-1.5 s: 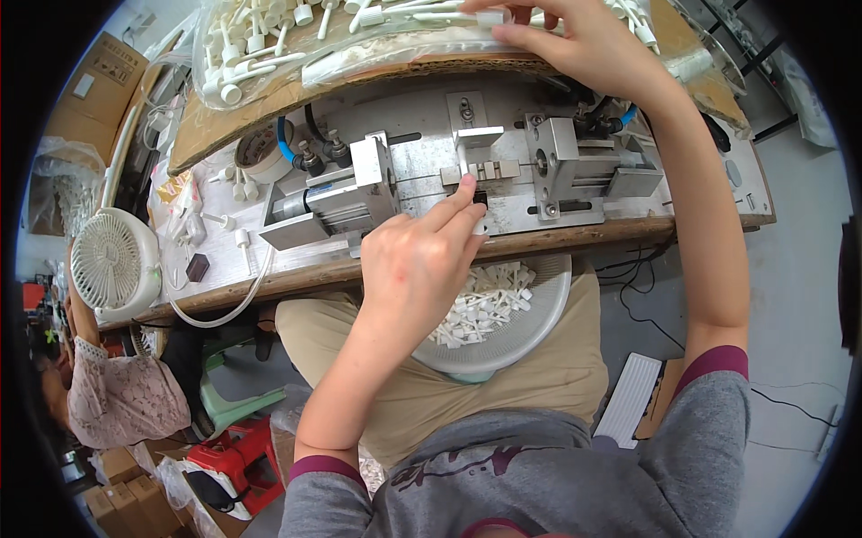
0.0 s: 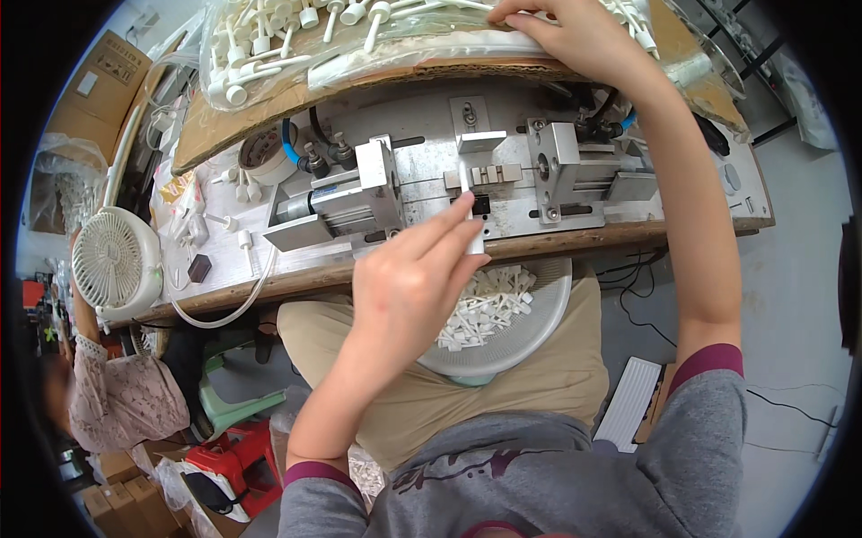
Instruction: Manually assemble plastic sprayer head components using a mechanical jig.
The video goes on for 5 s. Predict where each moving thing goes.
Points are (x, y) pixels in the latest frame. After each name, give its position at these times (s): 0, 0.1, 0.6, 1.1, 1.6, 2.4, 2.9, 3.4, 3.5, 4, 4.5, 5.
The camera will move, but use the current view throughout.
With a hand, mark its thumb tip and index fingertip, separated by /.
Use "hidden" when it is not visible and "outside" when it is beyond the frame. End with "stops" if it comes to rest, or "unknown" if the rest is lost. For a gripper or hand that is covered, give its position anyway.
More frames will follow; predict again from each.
white plastic sprayer nozzle: hidden (451, 25) (520, 34) (460, 165) (464, 197) hidden hidden hidden hidden hidden hidden hidden
white plastic sprayer nozzle: hidden hidden hidden hidden (397, 81) (461, 167) hidden hidden hidden hidden hidden hidden
white plastic sprayer nozzle: hidden hidden hidden hidden hidden hidden (482, 179) (463, 170) (463, 171) (464, 203) hidden hidden
white plastic sprayer nozzle: hidden hidden hidden hidden hidden hidden (507, 230) (564, 195) (570, 193) (503, 218) (464, 170) (464, 215)
white plastic sprayer nozzle: hidden hidden hidden hidden hidden hidden (493, 280) (579, 171) (585, 170) (532, 192) (570, 175) (492, 202)
left hand: (469, 252)/(469, 221) (469, 248)/(471, 221) (463, 147)/(444, 113) (369, 15)/(356, 1) (402, 114)/(403, 60) (475, 244)/(471, 214) (471, 240)/(455, 188) (468, 244)/(475, 214) (470, 242)/(472, 215) (502, 278)/(510, 245) (473, 241)/(473, 215) (452, 10)/outside
right hand: (510, 21)/(500, 17) (499, 34)/(483, 30) (518, 60)/(514, 35) (488, 243)/(489, 234) (579, 57)/(569, 26) (550, 24)/outside (504, 258)/(493, 226) (569, 199)/(555, 190) (572, 198)/(558, 189) (528, 230)/(516, 234) (568, 225)/(577, 178) (497, 260)/(510, 230)

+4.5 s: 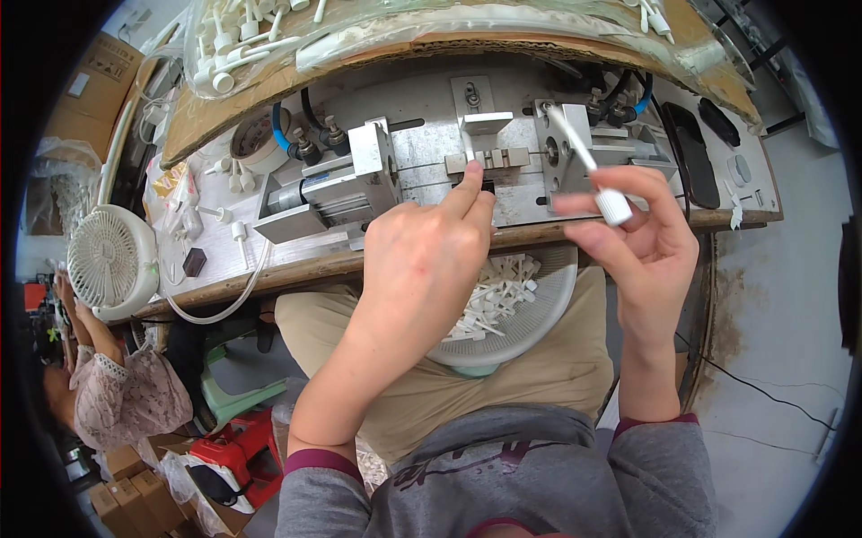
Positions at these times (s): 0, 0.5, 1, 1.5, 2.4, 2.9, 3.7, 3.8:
white plastic sprayer nozzle: (470, 153) (470, 202) hidden hidden hidden hidden hidden hidden
white plastic sprayer nozzle: (587, 161) (500, 188) (469, 149) hidden hidden hidden hidden hidden
white plastic sprayer nozzle: hidden hidden outside (461, 167) (471, 198) hidden hidden hidden
white plastic sprayer nozzle: hidden hidden hidden hidden (437, 6) (468, 189) (485, 198) (485, 198)
white plastic sprayer nozzle: hidden hidden hidden hidden outside (582, 150) (512, 212) (504, 208)
white plastic sprayer nozzle: hidden hidden hidden hidden outside (623, 114) (587, 177) (598, 175)
white plastic sprayer nozzle: hidden hidden hidden hidden hidden (640, 143) (600, 202) (606, 200)
white plastic sprayer nozzle: hidden hidden hidden hidden (587, 15) (620, 183) (583, 240) (586, 234)
left hand: (480, 229)/(480, 202) outside (452, 3)/outside (471, 242)/(474, 211) (441, 169)/(384, 70) (475, 254)/(474, 219) (501, 281)/(518, 241) (494, 276)/(508, 237)
right hand: (584, 216)/(595, 166) (505, 250)/(519, 218) (482, 234)/(493, 215) outside outside (597, 138)/(577, 128) (561, 199)/(543, 196) (566, 193)/(548, 190)

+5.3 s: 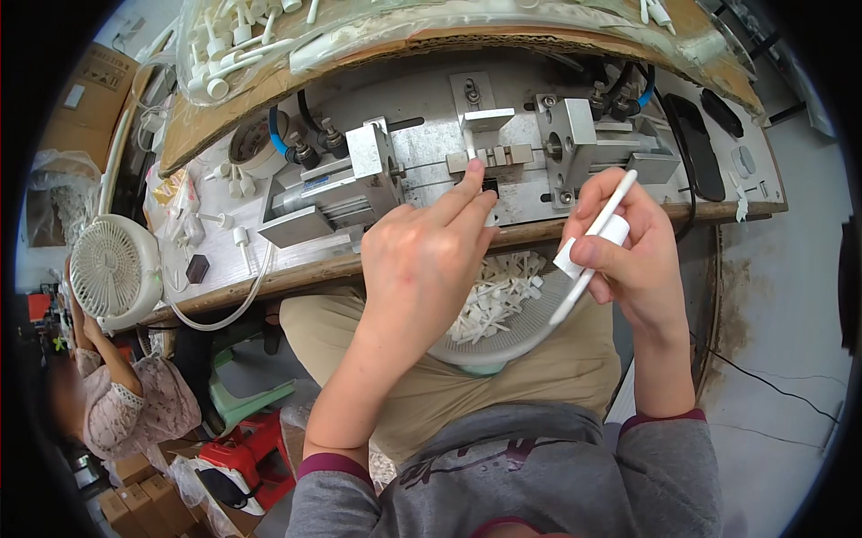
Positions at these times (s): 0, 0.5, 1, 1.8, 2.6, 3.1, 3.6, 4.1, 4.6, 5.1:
white plastic sprayer nozzle: (598, 223) (486, 196) (472, 153) hidden hidden hidden hidden hidden hidden hidden
white plastic sprayer nozzle: (587, 274) (605, 264) (604, 177) (486, 172) hidden hidden hidden hidden hidden hidden
white plastic sprayer nozzle: hidden hidden hidden (520, 23) (436, 118) (466, 192) (472, 151) hidden hidden hidden
white plastic sprayer nozzle: hidden hidden hidden hidden hidden hidden (550, 15) (474, 165) (481, 197) hidden
white plastic sprayer nozzle: hidden hidden hidden hidden hidden hidden hidden hidden (412, 21) (473, 168)
left hand: (490, 238)/(490, 198) (499, 265)/(498, 220) (493, 236)/(488, 199) (544, 56)/(538, 14) (435, 197)/(431, 139) (471, 250)/(469, 209) (489, 233)/(485, 200) outside (428, 31)/(414, 8) (481, 241)/(485, 209)
right hand: (565, 245)/(579, 206) (580, 218)/(567, 188) (651, 196)/(619, 145) (496, 255)/(476, 209) (497, 227)/(477, 192) outside (548, 37)/(539, 10) (503, 239)/(503, 221) (489, 219)/(497, 176) outside

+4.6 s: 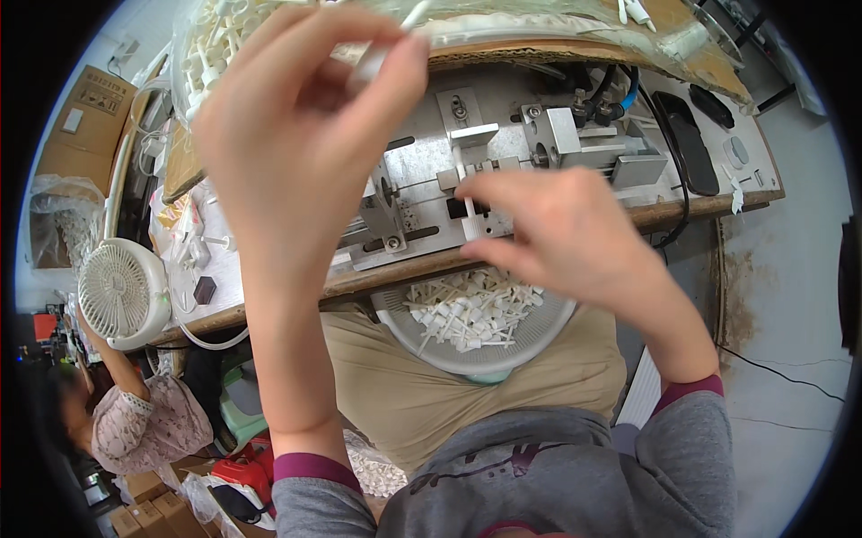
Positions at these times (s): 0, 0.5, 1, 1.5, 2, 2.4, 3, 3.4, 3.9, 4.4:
white plastic sprayer nozzle: (388, 47) (463, 183) (463, 198) hidden hidden hidden hidden hidden hidden hidden
white plastic sprayer nozzle: hidden hidden (529, 74) (466, 195) (463, 170) hidden hidden hidden hidden hidden
white plastic sprayer nozzle: hidden hidden (480, 25) (568, 179) (583, 214) (454, 188) hidden hidden hidden hidden
white plastic sprayer nozzle: hidden hidden hidden hidden hidden outside (501, 149) (478, 255) (486, 290) (490, 312)
left hand: (403, 57)/(387, 35) (475, 254)/(477, 223) (489, 243)/(465, 187) (479, 255)/(475, 228) (486, 254)/(487, 207) (473, 254)/(469, 207) (479, 245)/(473, 198) (488, 279)/(500, 263) (476, 253)/(479, 308) (479, 261)/(474, 311)
right hand: (480, 233)/(484, 190) outside (487, 76)/(473, 57) (571, 185)/(552, 230) (580, 167)/(555, 195) outside (511, 200)/(520, 162) (720, 161)/(725, 152) (711, 157)/(705, 155) (516, 324)/(522, 311)

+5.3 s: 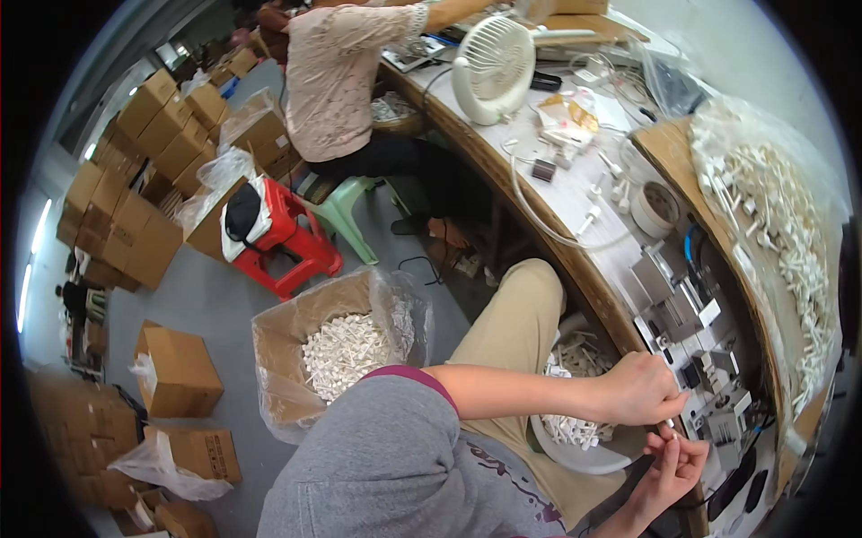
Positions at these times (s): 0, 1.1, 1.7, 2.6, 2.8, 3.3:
white plastic sprayer nozzle: (669, 422) (689, 424) (683, 397) (690, 382) (704, 362) (706, 358)
left hand: (683, 398)/(650, 408) (668, 431)/(682, 421) (645, 413)/(674, 411) (660, 397)/(684, 392) (665, 389)/(683, 384) (665, 388)/(680, 382)
right hand: (674, 438)/(679, 440) (694, 438)/(697, 444) (819, 349)/(821, 326) (784, 319)/(802, 313) (792, 336)/(807, 319) (808, 362)/(806, 354)

